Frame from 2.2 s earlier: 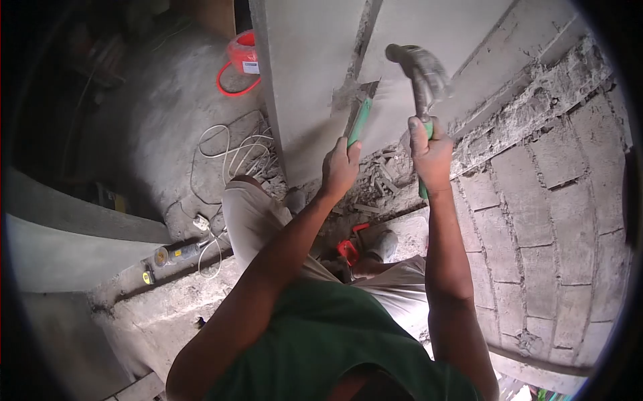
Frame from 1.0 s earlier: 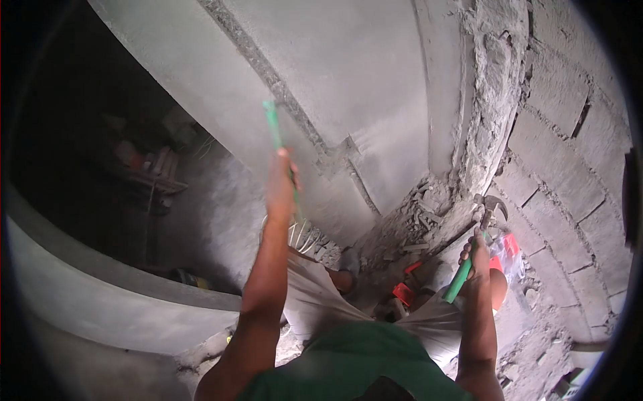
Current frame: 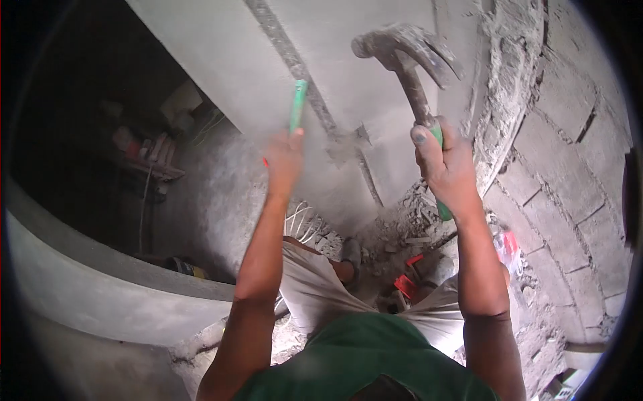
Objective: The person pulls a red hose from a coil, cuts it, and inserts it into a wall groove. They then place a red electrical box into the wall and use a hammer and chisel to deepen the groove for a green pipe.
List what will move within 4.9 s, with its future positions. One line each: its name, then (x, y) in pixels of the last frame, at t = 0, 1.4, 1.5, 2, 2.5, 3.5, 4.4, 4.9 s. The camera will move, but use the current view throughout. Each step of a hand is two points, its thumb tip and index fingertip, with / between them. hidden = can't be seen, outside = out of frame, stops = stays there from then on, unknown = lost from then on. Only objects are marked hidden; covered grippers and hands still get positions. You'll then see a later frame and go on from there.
claw hammer with green handle: (426, 122) (410, 166) (433, 181) (484, 233) (486, 215) hidden hidden hidden
chisel with green pipe handle: (292, 135) (296, 159) (275, 159) (139, 16) hidden outside hidden hidden
left hand: (302, 128)/(296, 139) (303, 152)/(306, 164) (281, 149)/(285, 160) outside unknown
right hand: (418, 129)/(422, 140) (401, 168)/(414, 166) (430, 186)/(437, 187) (487, 217)/(480, 229) (492, 198)/(482, 209) unknown

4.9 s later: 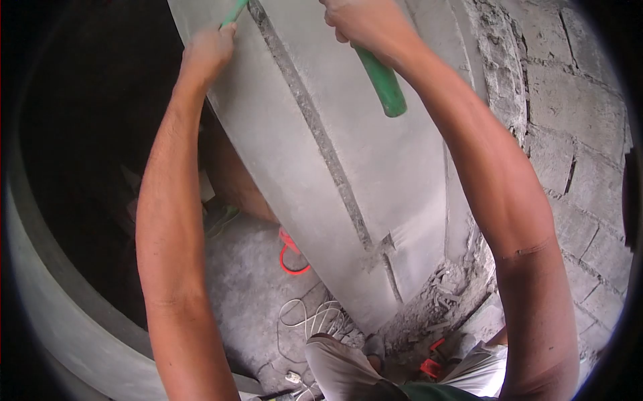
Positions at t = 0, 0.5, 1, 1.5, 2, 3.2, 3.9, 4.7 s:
claw hammer with green handle: (357, 30) (326, 19) (329, 9) (453, 108) (510, 296) (525, 306) (529, 306) (479, 298)
chisel with green pipe handle: (216, 42) (215, 40) (216, 38) (237, 107) (234, 112) (255, 115) (276, 129) (367, 277)
left hand: (232, 21)/(222, 27) (232, 17)/(220, 22) (231, 16)/(224, 28) (249, 93)/(238, 102) (264, 101)/(250, 82) (274, 112)/(264, 94) (290, 128)/(283, 112) (374, 267)/(367, 267)
right hand: outside/(327, 10) outside outside (438, 92)/(445, 118) (504, 291)/(504, 294) (530, 295)/(530, 289) (534, 291)/(533, 292) (470, 306)/(473, 302)

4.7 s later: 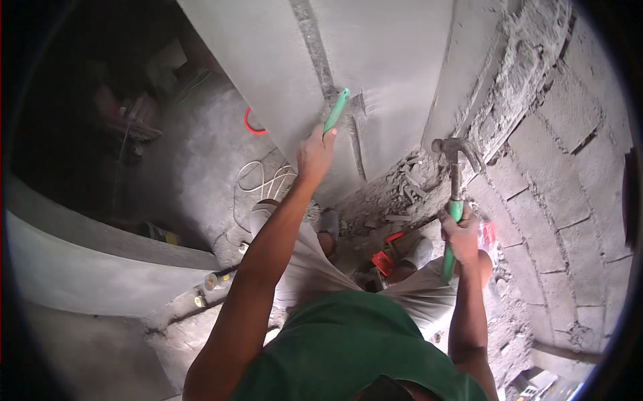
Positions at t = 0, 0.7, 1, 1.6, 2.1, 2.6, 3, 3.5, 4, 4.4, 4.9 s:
claw hammer with green handle: (455, 208) (370, 131) (375, 130) (433, 218) (439, 227) (438, 224) (437, 235) (433, 227) (432, 220) (403, 174) (382, 167)
chisel with green pipe handle: (323, 138) (327, 131) (326, 127) (346, 149) (364, 180) (364, 212) (349, 207) (338, 169) (337, 161) (340, 158) (343, 158)
left hand: (334, 127)/(326, 126) (335, 119)/(330, 126) (333, 117)/(332, 125) (354, 144)/(346, 147) (369, 173)/(359, 172) (377, 211)/(367, 209) (360, 207)/(352, 203) (349, 169)/(341, 164) (347, 158)/(338, 157) (346, 154)/(342, 160) (350, 154)/(345, 161)
right hand: (442, 211)/(447, 208) (359, 129)/(367, 131) (360, 127)/(371, 128) (432, 204)/(429, 218) (442, 211)/(434, 225) (442, 211)/(432, 223) (438, 217)/(432, 227) (426, 219)/(426, 222) (423, 216)/(422, 219) (392, 172)/(397, 174) (376, 159)/(381, 159)

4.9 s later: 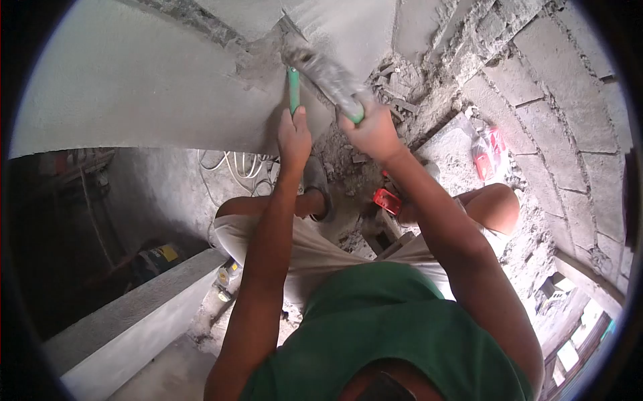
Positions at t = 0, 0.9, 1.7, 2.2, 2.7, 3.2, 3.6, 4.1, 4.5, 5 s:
claw hammer with green handle: (356, 112) (403, 135) (377, 112) (419, 127) (486, 166) (483, 161) (483, 160) (410, 138) (380, 148) (370, 152)
chisel with green pipe handle: (294, 113) (298, 121) (300, 112) (324, 147) (238, 169) (237, 189) (282, 179) (317, 134) (312, 127) (317, 129)
left hand: (302, 105)/(299, 114) (309, 113)/(299, 121) (308, 104)/(300, 113) (333, 137)/(322, 141) (253, 171)/(239, 170) (248, 189)/(242, 187) (299, 180)/(290, 174) (328, 128)/(316, 133) (321, 120)/(310, 129) (326, 121)/(316, 131)
right hand: (342, 105)/(350, 99) (391, 141)/(394, 135) (349, 116)/(354, 109) (409, 130)/(411, 121) (505, 145)/(506, 150) (505, 147)/(506, 153) (502, 151)/(501, 155) (403, 134)/(406, 137) (369, 138)/(373, 141) (359, 139)/(361, 140)

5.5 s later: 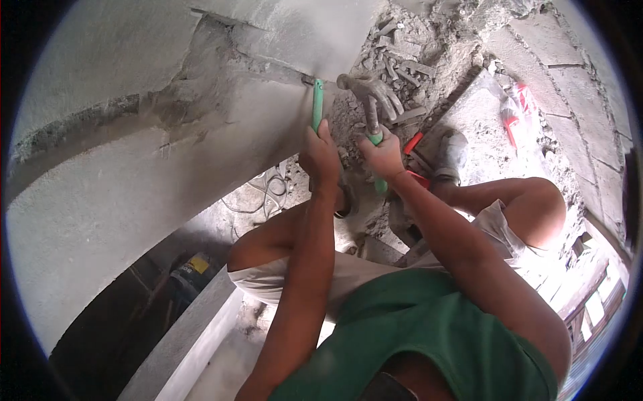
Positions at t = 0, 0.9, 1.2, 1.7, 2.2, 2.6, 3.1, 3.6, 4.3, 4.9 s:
claw hammer with green handle: (375, 135) (397, 115) (476, 101) (481, 125) stops
chisel with green pipe handle: (316, 128) (348, 148) (347, 164) (380, 176) (436, 124) (426, 144) (425, 125) (400, 144) (368, 170) (371, 170)
left hand: (325, 120)/(317, 133) (352, 140)/(344, 144) (356, 160)/(351, 171) (394, 166)/(386, 160) (291, 162)/(292, 157) (304, 146)/(289, 128) (302, 155)/(289, 136) stops
right hand: (359, 136)/(361, 132) (384, 115)/(389, 111) (476, 107)/(478, 101) (397, 220)/(393, 177) (436, 126)/(436, 120) (423, 149)/(426, 146) (424, 128)/(425, 115) (401, 150)/(400, 140) (370, 175)/(371, 167) (380, 165)/(380, 159)

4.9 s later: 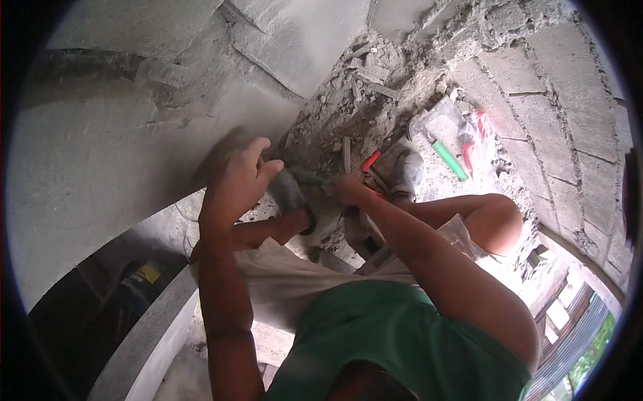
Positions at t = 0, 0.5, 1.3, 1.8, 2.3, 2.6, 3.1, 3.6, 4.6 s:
chisel with green pipe handle: (330, 184) (343, 131) (324, 156) (342, 125) (362, 143) (343, 185) (358, 148) (363, 130) (350, 168)
right hand: (339, 180)/(339, 175) (340, 141)/(340, 137) (320, 162)/(322, 161) (333, 127)/(333, 126) (358, 150)/(362, 144) (344, 188)/(349, 187) (354, 154)/(356, 147) (357, 135)/(357, 130) (348, 176)/(349, 171)

